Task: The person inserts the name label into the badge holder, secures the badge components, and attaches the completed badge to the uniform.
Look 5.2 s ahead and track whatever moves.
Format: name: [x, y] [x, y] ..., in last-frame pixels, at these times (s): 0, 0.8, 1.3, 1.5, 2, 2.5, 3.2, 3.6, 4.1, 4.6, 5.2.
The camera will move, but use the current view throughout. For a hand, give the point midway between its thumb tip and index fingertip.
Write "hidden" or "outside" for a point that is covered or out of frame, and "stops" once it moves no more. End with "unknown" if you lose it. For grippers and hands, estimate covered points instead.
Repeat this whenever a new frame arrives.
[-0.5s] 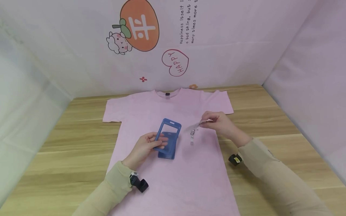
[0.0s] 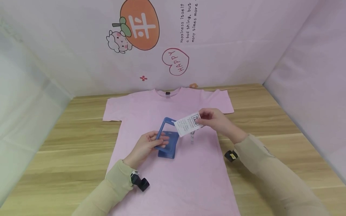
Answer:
blue badge holder frame: [168, 135] [169, 135] [170, 135] [169, 135] [170, 136] [171, 136] [170, 136] [169, 137] [162, 134] [150, 133] [144, 135]
white ID card: [188, 124] [181, 123] [177, 126] [175, 130] [173, 134] [172, 137] [170, 138] [169, 138] [162, 136] [150, 134] [143, 136]
left hand: [167, 137] [169, 138] [170, 137] [168, 137] [169, 136] [170, 137] [169, 137] [168, 137] [160, 136] [148, 134] [141, 136]
right hand: [199, 120] [191, 116] [186, 120] [184, 121] [180, 126] [178, 128] [175, 129] [176, 128] [181, 116] [177, 124] [170, 135]

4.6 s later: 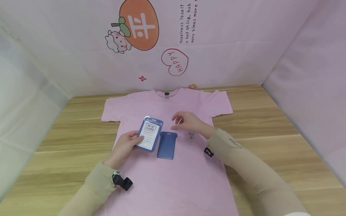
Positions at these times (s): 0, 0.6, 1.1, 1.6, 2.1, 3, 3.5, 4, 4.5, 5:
blue badge holder frame: [149, 134] [143, 136] [144, 136] [143, 136] [145, 135] [152, 135] [159, 136] [163, 138] stops
white ID card: [149, 135] [142, 137] [143, 137] [143, 137] [145, 136] [152, 136] [158, 137] [163, 139] stops
blue badge back cover: [167, 145] [167, 145] [167, 146] [167, 146] [168, 145] [178, 130] [181, 123] [180, 119] stops
left hand: [147, 135] [140, 137] [141, 137] [141, 137] [143, 137] [150, 136] [157, 137] [161, 138] stops
right hand: [176, 125] [169, 136] [168, 139] [168, 138] [170, 135] [184, 120] [189, 112] [187, 109] stops

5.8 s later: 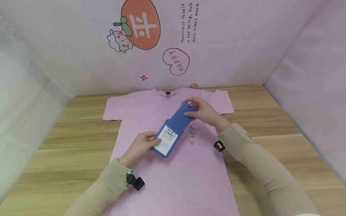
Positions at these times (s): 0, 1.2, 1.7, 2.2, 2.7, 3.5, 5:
blue badge holder frame: [166, 139] [167, 139] [168, 139] [169, 139] [169, 138] [167, 130] [169, 132]
white ID card: [165, 140] [167, 141] [167, 142] [166, 144] [165, 144] [160, 135] [161, 137]
blue badge back cover: [181, 118] [182, 118] [181, 121] [177, 126] [175, 127] [176, 123] [177, 127]
left hand: [165, 138] [166, 138] [166, 139] [167, 139] [166, 137] [161, 130] [162, 131]
right hand: [188, 108] [188, 108] [186, 111] [184, 115] [182, 117] [186, 111] [188, 116]

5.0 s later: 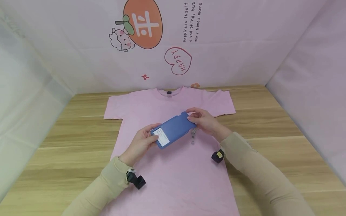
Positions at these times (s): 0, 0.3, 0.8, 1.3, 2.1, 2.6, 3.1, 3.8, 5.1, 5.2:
blue badge holder frame: [170, 132] [170, 132] [170, 133] [171, 134] [171, 132] [165, 132] [162, 133] [163, 134] [169, 132] [169, 131]
blue badge back cover: [178, 127] [176, 130] [175, 131] [173, 133] [172, 132] [165, 132] [162, 133] [163, 134] [169, 132] [169, 131]
metal badge clip with clear strap: [194, 133] [194, 133] [194, 133] [194, 133] [194, 133] [194, 133] [194, 133] [192, 131] [191, 117] [191, 117]
left hand: [163, 131] [164, 131] [165, 132] [165, 132] [165, 131] [159, 132] [156, 133] [157, 134] [162, 132] [163, 132]
right hand: [190, 116] [188, 118] [187, 121] [186, 122] [186, 120] [197, 119] [196, 125] [193, 130] [197, 112] [196, 112]

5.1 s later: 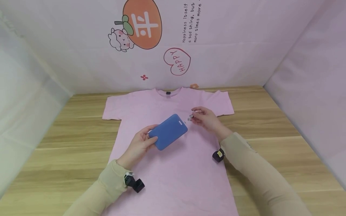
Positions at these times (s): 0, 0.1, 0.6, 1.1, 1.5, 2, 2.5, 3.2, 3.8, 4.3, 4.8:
blue badge holder frame: [168, 132] [168, 132] [169, 131] [170, 131] [169, 132] [169, 132] [174, 132] [174, 139] [175, 140] [173, 142] [171, 146]
blue badge back cover: [168, 132] [168, 132] [169, 131] [170, 131] [169, 132] [169, 132] [174, 132] [174, 140] [175, 141] [174, 143] [171, 146]
metal badge clip with clear strap: [190, 118] [190, 118] [187, 117] [187, 118] [186, 118] [185, 116] [181, 118] [178, 121] stops
left hand: [162, 132] [162, 132] [163, 131] [163, 132] [163, 132] [162, 132] [167, 126] [177, 125] [182, 127] stops
right hand: [196, 112] [195, 112] [192, 112] [191, 113] [191, 112] [188, 109] [185, 111] [182, 115] [181, 114] [180, 117] [180, 118]

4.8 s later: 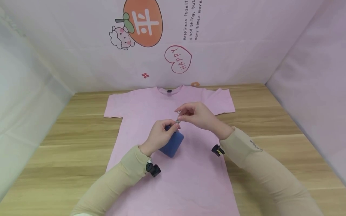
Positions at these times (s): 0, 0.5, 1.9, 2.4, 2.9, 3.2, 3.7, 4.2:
blue badge holder frame: [171, 143] [169, 144] [174, 147] [175, 153] [176, 156] [178, 158] [173, 151] [178, 148]
blue badge back cover: [172, 144] [170, 145] [174, 147] [175, 153] [176, 156] [178, 158] hidden hidden
metal badge clip with clear strap: [178, 121] [178, 121] [181, 120] [184, 125] [187, 130] [186, 129] [185, 128] [183, 124]
left hand: [183, 127] [182, 129] [183, 128] [186, 132] [188, 137] [190, 136] [191, 134] [188, 134]
right hand: [180, 116] [180, 117] [191, 114] [189, 122] [192, 125] [193, 126] [193, 125] [191, 122]

